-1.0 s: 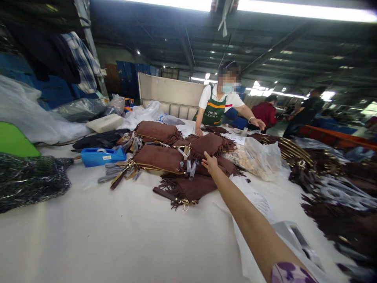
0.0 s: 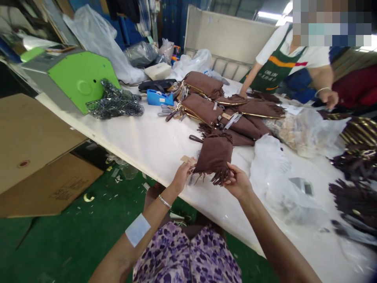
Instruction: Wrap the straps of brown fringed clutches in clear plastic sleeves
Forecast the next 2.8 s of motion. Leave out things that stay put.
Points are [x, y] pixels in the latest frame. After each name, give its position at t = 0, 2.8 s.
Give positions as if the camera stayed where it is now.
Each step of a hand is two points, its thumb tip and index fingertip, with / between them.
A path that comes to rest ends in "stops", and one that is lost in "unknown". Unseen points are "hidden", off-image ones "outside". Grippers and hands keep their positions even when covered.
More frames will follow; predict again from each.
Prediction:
brown fringed clutch: [213, 156] [257, 220]
left hand: [190, 161]/[195, 159] [231, 191]/[232, 190]
right hand: [228, 164]/[233, 171] [257, 220]/[247, 217]

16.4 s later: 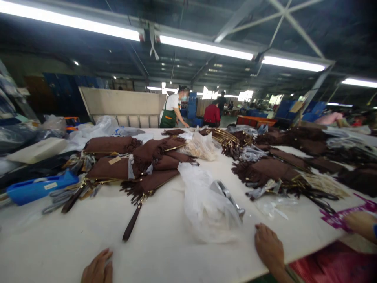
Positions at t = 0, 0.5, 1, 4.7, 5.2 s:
translucent white plastic bag: [205, 206] [205, 206] [205, 206] [208, 187] [208, 185]
left hand: [111, 261]/[114, 251] [111, 261]/[113, 252] [144, 238]/[140, 228] [194, 177]/[195, 176] [207, 200]/[208, 192]

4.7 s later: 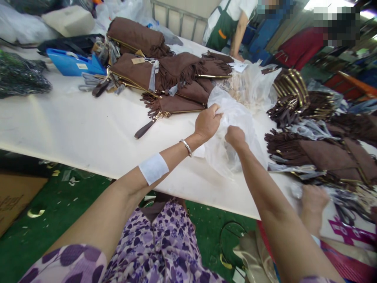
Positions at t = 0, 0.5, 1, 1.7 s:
translucent white plastic bag: [232, 132] [234, 134] [234, 136] [229, 145]
left hand: [221, 114]/[223, 113] [220, 145]/[226, 139] [228, 166]/[232, 165] [201, 149]/[203, 137]

